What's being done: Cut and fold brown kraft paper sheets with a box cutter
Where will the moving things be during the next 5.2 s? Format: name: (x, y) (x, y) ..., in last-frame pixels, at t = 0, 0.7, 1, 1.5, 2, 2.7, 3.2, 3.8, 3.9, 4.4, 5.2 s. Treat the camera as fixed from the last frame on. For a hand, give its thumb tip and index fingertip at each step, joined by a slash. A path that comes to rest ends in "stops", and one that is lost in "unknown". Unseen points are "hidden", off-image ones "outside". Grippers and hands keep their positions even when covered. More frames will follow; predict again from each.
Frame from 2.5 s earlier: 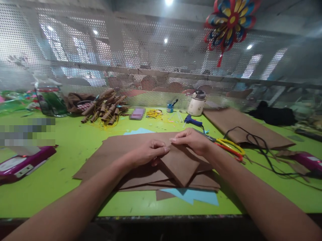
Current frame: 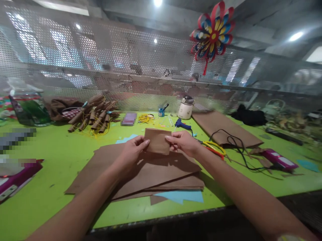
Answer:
small folded brown kraft paper: (157, 141) (159, 158) (160, 160) (161, 162) (162, 163) (162, 166) (161, 168) (160, 167) (159, 167) (159, 162) (159, 162)
orange and black box cutter: (212, 150) (212, 150) (197, 148) (195, 133) (195, 144) (191, 145) (192, 147) (198, 149) (198, 150) (196, 150) (192, 152)
left hand: (153, 142)/(152, 143) (156, 148)/(157, 150) (157, 148)/(158, 151) (156, 149)/(155, 152) (155, 149)/(155, 153) (159, 152)/(160, 157) (161, 153)/(160, 155) (161, 155)/(162, 154) (161, 154)/(162, 154) (159, 151)/(160, 152) (158, 152)/(157, 155)
right hand: (165, 138)/(170, 145) (201, 139)/(205, 145) (200, 143)/(201, 145) (196, 137)/(196, 136) (207, 152)/(201, 146) (202, 151)/(196, 145) (205, 153)/(198, 147) (208, 155)/(203, 149) (208, 157)/(202, 150) stops

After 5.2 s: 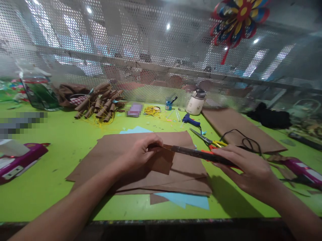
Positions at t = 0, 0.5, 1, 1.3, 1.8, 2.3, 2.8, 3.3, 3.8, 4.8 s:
small folded brown kraft paper: (162, 159) (162, 160) (163, 161) (163, 160) (159, 158) (158, 162) (155, 165) (155, 165) (157, 167) (163, 169)
orange and black box cutter: (202, 155) (203, 153) (205, 153) (204, 154) (189, 164) (185, 167) (181, 169) (183, 173) (187, 173) (191, 173)
left hand: (162, 148)/(161, 151) (161, 149)/(162, 152) (161, 150)/(162, 152) (162, 150)/(162, 151) (160, 142)/(160, 142) (157, 148)/(156, 150) (156, 152)/(152, 154) (155, 152)/(152, 155) (157, 152)/(153, 155) (160, 154)/(157, 155)
right hand: (219, 163)/(212, 154) (220, 160)/(213, 152) (222, 160)/(215, 151) (220, 161)/(214, 154) (196, 168)/(190, 162) (190, 172)/(183, 165) (187, 172)/(177, 165) (191, 178)/(181, 172) (194, 178)/(185, 173) (197, 180)/(189, 174)

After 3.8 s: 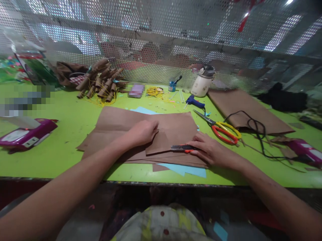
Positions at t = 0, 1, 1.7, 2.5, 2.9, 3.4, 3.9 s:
small folded brown kraft paper: (158, 143) (164, 145) (163, 148) stops
orange and black box cutter: (186, 148) (190, 149) (188, 148) (191, 153) (190, 156) (182, 153) (182, 153)
left hand: (158, 130)/(154, 133) (161, 132)/(158, 133) (166, 132)/(164, 136) (168, 135)/(165, 137) stops
right hand: (193, 152)/(184, 148) (196, 153)/(188, 149) (193, 153)/(185, 148) (196, 158)/(190, 156) (196, 159)/(191, 158) (188, 158)/(181, 156) (186, 157)/(178, 155)

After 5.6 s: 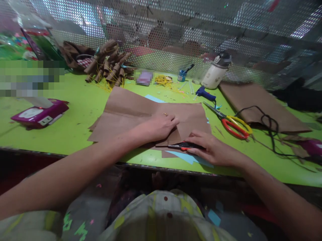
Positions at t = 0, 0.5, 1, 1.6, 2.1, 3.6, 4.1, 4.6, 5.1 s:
small folded brown kraft paper: (168, 137) (169, 138) (169, 137) (170, 138) (171, 138) (173, 132) (171, 127) (167, 120) (167, 113)
orange and black box cutter: (184, 146) (182, 147) (181, 148) (183, 149) (185, 150) (197, 117) (196, 120) (197, 114) (191, 106)
left hand: (172, 125)/(174, 127) (172, 125)/(174, 127) (172, 125)/(174, 126) (172, 125)/(174, 127) (172, 125)/(174, 126) (169, 142)/(167, 134) (164, 134)/(162, 137) (170, 120)/(172, 120) (167, 111)/(170, 111)
right hand: (189, 150)/(182, 148) (189, 151)/(182, 148) (187, 151)/(180, 148) (188, 154)/(181, 151) (190, 157)/(180, 151) (189, 129)/(191, 125) (185, 125)/(186, 124) (185, 118)/(185, 116) (181, 118)/(185, 117)

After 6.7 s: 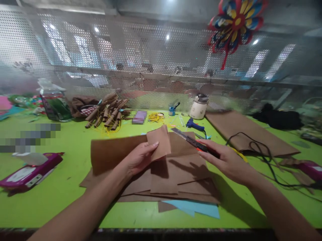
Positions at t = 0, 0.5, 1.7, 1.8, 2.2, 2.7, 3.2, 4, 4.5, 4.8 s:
small folded brown kraft paper: (159, 143) (158, 145) (158, 146) (159, 146) (159, 147) (160, 147) (165, 152) (167, 170) stops
orange and black box cutter: (197, 145) (201, 154) (201, 160) (202, 160) (203, 158) (201, 155) (195, 167) (194, 171) (195, 175) (194, 178)
left hand: (161, 145)/(164, 147) (156, 142)/(163, 145) (156, 144)/(162, 144) (156, 144)/(163, 144) (157, 143)/(163, 145) (158, 144)/(163, 144) (163, 146)/(168, 148) (163, 165)/(164, 156) (170, 169)/(174, 168) (168, 170)/(174, 165)
right hand: (200, 154)/(192, 145) (208, 163)/(198, 150) (211, 169)/(200, 155) (212, 168)/(200, 155) (211, 166)/(201, 153) (209, 162)/(200, 151) (199, 172)/(188, 162) (198, 174)/(189, 170) (198, 181)/(189, 172) (197, 184)/(188, 177)

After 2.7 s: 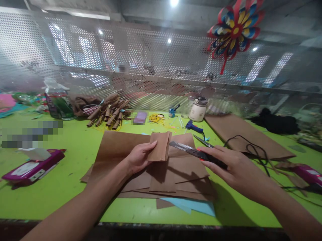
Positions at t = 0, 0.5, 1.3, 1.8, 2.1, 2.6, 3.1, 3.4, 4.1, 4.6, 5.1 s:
small folded brown kraft paper: (159, 147) (164, 151) (166, 169) (166, 171) (167, 171) (167, 172) (167, 172) (167, 172) (167, 173) (165, 169) (166, 176)
orange and black box cutter: (199, 155) (193, 166) (192, 171) (193, 174) (192, 178) (195, 185) (188, 184) (187, 185) (185, 181) (194, 157) hidden
left hand: (158, 143)/(163, 144) (162, 146)/(167, 147) (163, 165)/(164, 156) (168, 168)/(173, 167) (167, 169)/(173, 165) (168, 169)/(173, 164) (168, 169)/(173, 165) (168, 170)/(173, 165) (167, 168)/(172, 165) (164, 159)/(166, 155) (165, 172)/(163, 160)
right hand: (206, 162)/(198, 151) (197, 171)/(186, 162) (195, 174)/(188, 170) (196, 180)/(187, 172) (195, 183)/(186, 176) (200, 191)/(192, 185) (189, 188)/(184, 184) (190, 190)/(184, 186) (191, 187)/(183, 182) (193, 160)/(193, 156) (171, 167)/(169, 159)

